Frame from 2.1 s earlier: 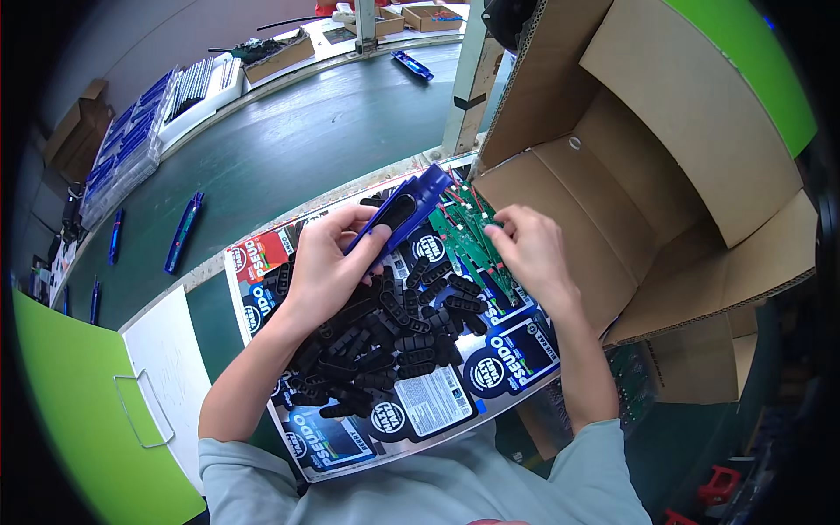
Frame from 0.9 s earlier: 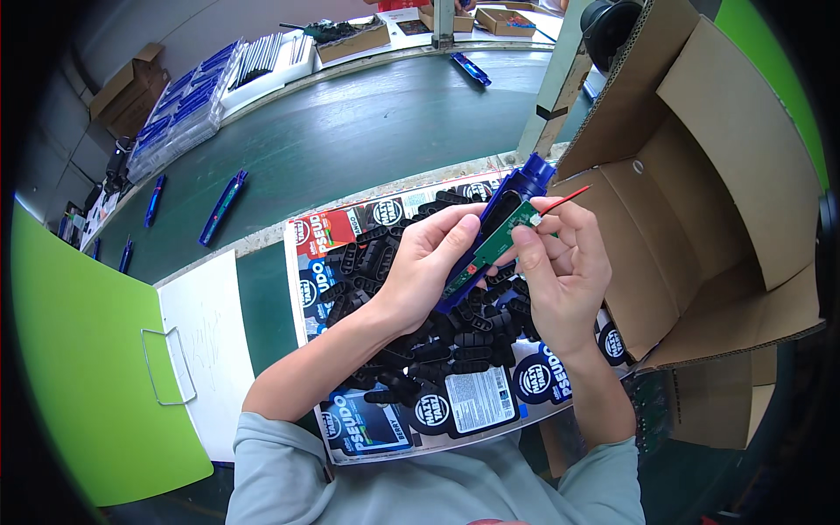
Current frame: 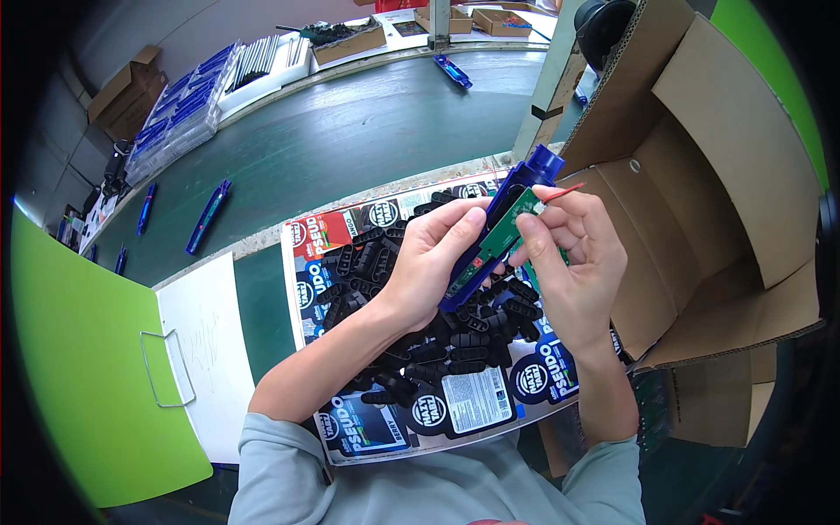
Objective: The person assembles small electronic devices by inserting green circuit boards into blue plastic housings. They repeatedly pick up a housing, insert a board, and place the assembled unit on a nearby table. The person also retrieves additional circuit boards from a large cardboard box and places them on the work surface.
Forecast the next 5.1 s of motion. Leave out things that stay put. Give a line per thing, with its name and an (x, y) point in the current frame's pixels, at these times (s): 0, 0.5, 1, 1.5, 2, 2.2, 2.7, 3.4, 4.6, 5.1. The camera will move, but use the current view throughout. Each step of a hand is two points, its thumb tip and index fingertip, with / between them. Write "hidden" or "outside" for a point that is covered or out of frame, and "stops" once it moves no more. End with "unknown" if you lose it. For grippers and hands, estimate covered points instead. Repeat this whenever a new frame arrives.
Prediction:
blue plastic housing: (500, 230) (500, 228) (500, 229) (517, 235) (531, 227) (514, 220) (314, 159) (249, 185) stops
green circuit board with red wire: (497, 239) (509, 241) (497, 250) (519, 237) (531, 227) (514, 218) (314, 157) (249, 186) stops
left hand: (476, 209)/(500, 202) (472, 207)/(499, 202) (475, 207)/(501, 202) (483, 216)/(505, 210) (494, 248)/(502, 219) (482, 241)/(489, 211) (307, 165)/(306, 156) (316, 177)/(318, 164) (371, 307)/(365, 248) (368, 290)/(360, 239)
right hand: (525, 221)/(535, 191) (534, 233)/(548, 202) (524, 234)/(537, 205) (526, 222)/(539, 191) (512, 219)/(532, 191) (503, 216)/(521, 183) (475, 277)/(480, 255) (488, 279)/(486, 268) (496, 344)/(498, 337) (484, 319)/(489, 312)

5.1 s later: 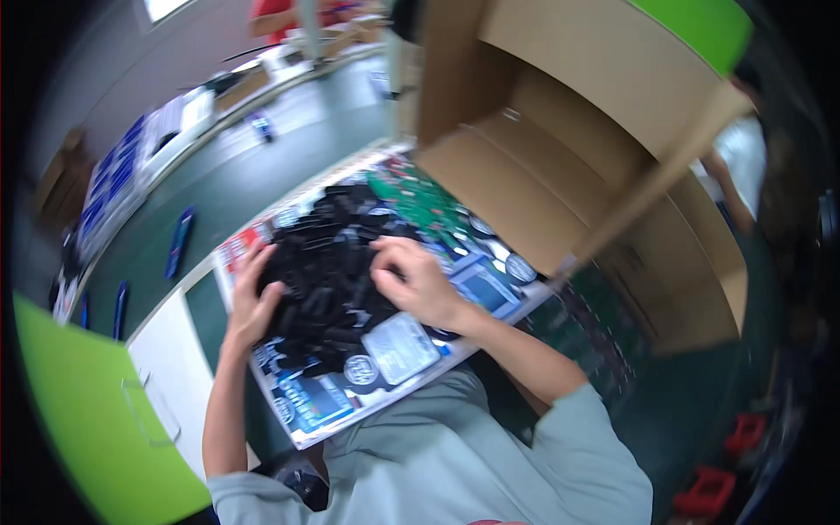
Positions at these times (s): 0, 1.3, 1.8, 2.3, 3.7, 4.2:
blue plastic housing: (381, 84) (358, 87) (340, 119) (342, 155) (263, 176) (260, 177)
black plastic button insert: hidden (415, 282) (409, 286) (379, 182) (293, 207) (298, 204)
left hand: (283, 285)/(269, 247) (373, 112)/(363, 103) (325, 139)/(329, 131) (339, 216)/(349, 189) (282, 222)/(283, 215) (288, 222)/(293, 213)
right hand: (379, 277)/(383, 271) (420, 285)/(412, 276) (416, 284)/(409, 271) (399, 177)/(399, 159) (381, 197)/(386, 187) (382, 171)/(381, 159)

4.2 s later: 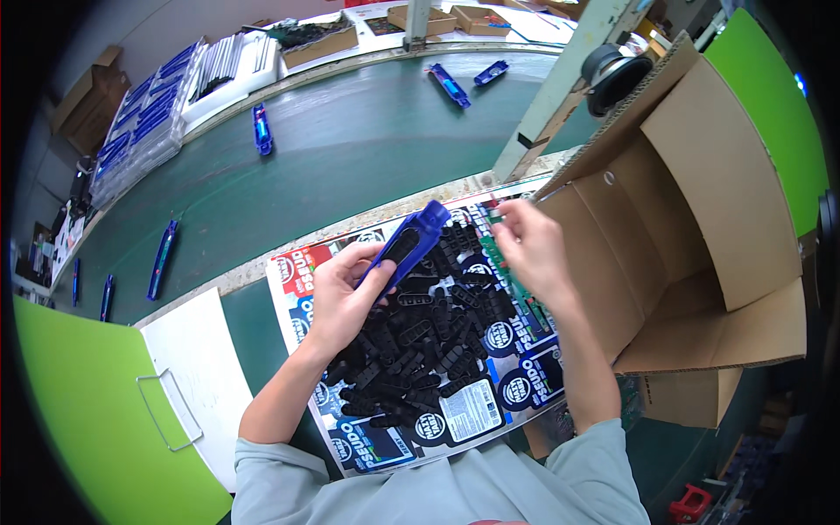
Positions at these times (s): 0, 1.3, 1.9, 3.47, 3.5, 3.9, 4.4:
blue plastic housing: (404, 248) (464, 261) (481, 258) (224, 227) stops
black plastic button insert: (404, 244) (462, 227) hidden hidden hidden hidden hidden
green circuit board with red wire: (503, 249) (466, 276) (479, 255) (224, 227) stops
blue plastic housing: (491, 72) (491, 72) (491, 72) (491, 72) (491, 72) (441, 91) (448, 114)
black plastic button insert: hidden hidden hidden (449, 251) (455, 252) (454, 253) (469, 248)
left hand: (390, 265)/(393, 250) (434, 250)/(454, 236) (448, 269)/(453, 244) (414, 119)/(415, 96) (427, 113)/(427, 90) (432, 116)/(418, 115) (424, 135)/(431, 121)
right hand: (500, 227)/(501, 210) (480, 242)/(492, 215) (473, 238)/(513, 193) (466, 260)/(464, 250) (467, 261)/(465, 251) (469, 261)/(465, 252) (481, 253)/(479, 243)

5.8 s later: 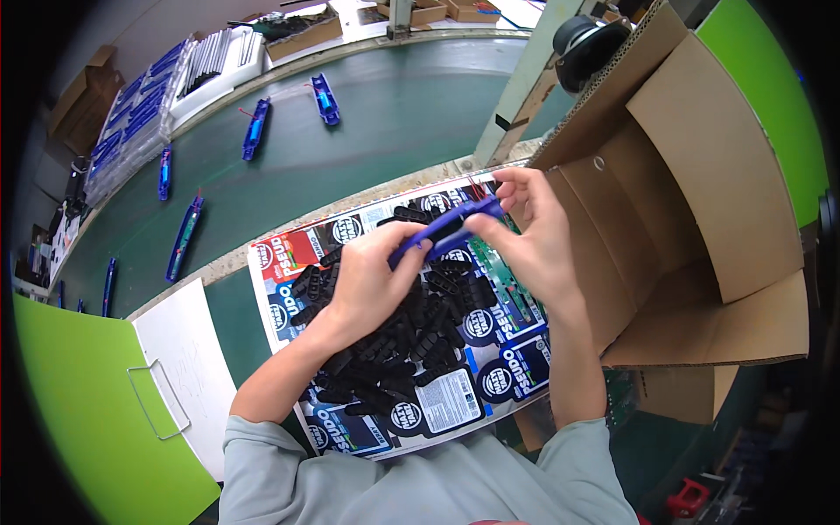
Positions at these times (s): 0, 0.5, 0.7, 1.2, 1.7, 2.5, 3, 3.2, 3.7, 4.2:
blue plastic housing: (444, 231) (412, 220) (406, 224) (414, 230) (420, 230) (458, 231) (251, 141) (215, 163) (207, 200) (207, 200)
black plastic button insert: (445, 230) (409, 224) (417, 222) (434, 206) (439, 208) hidden hidden hidden hidden hidden
green circuit board with red wire: hidden (503, 253) (505, 253) (449, 247) (426, 249) (456, 230) (251, 140) (214, 162) (207, 200) (207, 200)
left hand: (422, 243)/(421, 230) (393, 240)/(397, 239) (403, 240)/(407, 243) (406, 221)/(430, 206) (412, 228)/(437, 213) (439, 253)/(450, 232) (298, 156)/(306, 149) (239, 176)/(238, 170) (222, 194)/(208, 185) (228, 207)/(207, 183)
right hand: (470, 220)/(496, 177) (499, 248)/(506, 236) (513, 244)/(512, 231) (485, 226)/(492, 191) (459, 231)/(463, 203) (459, 224)/(501, 181) (470, 256)/(483, 227) (480, 267)/(488, 243) (444, 275)/(448, 256) (427, 277)/(438, 242)

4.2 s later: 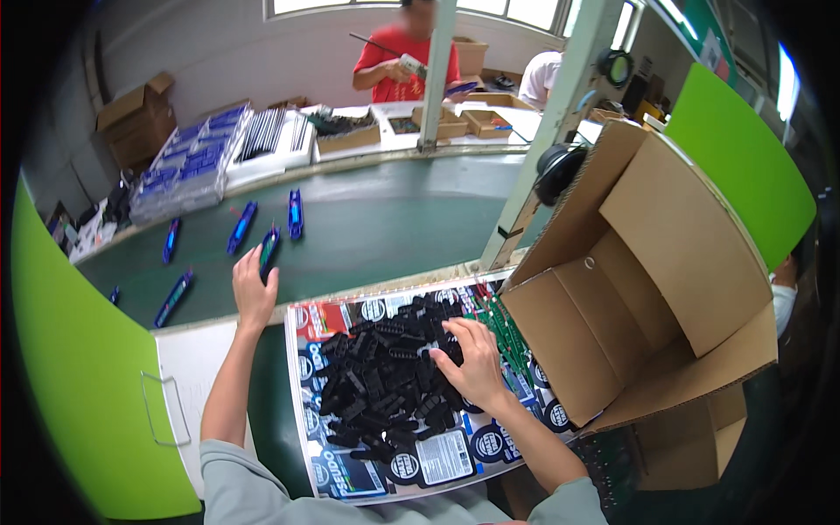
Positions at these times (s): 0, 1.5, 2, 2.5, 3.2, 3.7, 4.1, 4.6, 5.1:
bundle of green circuit boards: hidden hidden hidden (594, 446) (565, 483) (562, 483) (565, 487) (563, 457) (559, 460)
left hand: (273, 271)/(258, 246) (359, 360)/(358, 333) (357, 359)/(356, 333) (334, 342)/(340, 317) (329, 336)/(335, 310) (330, 339)/(332, 312) (330, 340)/(332, 314) (334, 345)/(337, 318) (335, 345)/(336, 318)
right hand: (436, 352)/(448, 325) (420, 373)/(431, 347) (419, 378)/(430, 352) (432, 380)/(450, 370) (560, 483)/(572, 489) (555, 481)/(566, 490) (563, 480)/(565, 487) (555, 456)/(568, 466) (552, 458)/(558, 467)

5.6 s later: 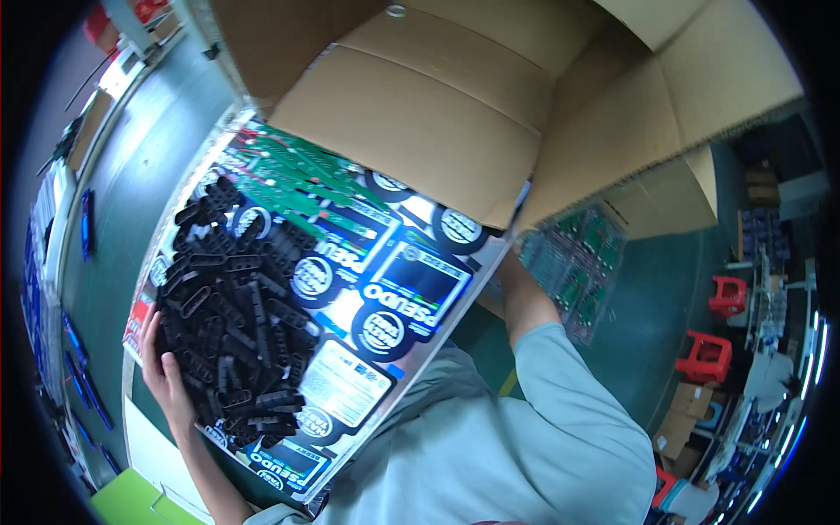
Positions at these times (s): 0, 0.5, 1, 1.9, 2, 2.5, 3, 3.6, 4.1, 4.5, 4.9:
bundle of green circuit boards: hidden hidden hidden hidden hidden (476, 236) (503, 226) (559, 368) (322, 267) (361, 132) (319, 166)
left hand: (167, 350)/(157, 315) (187, 353)/(168, 317) (189, 349)/(167, 314) (157, 352)/(148, 319) (157, 351)/(148, 319) (156, 351)/(148, 319) (159, 347)/(148, 316) (254, 395)/(205, 343) (307, 409)/(233, 355) (162, 349)/(134, 326) (154, 349)/(130, 331)
right hand: (492, 223)/(497, 228) (500, 216)/(508, 219) (501, 221)/(512, 222) (461, 210)/(485, 220) (462, 210)/(485, 219) (461, 211)/(472, 215) (495, 222)/(498, 218) (571, 395)/(556, 368) (336, 294)/(310, 280) (349, 164)/(349, 156) (327, 178)/(328, 171)

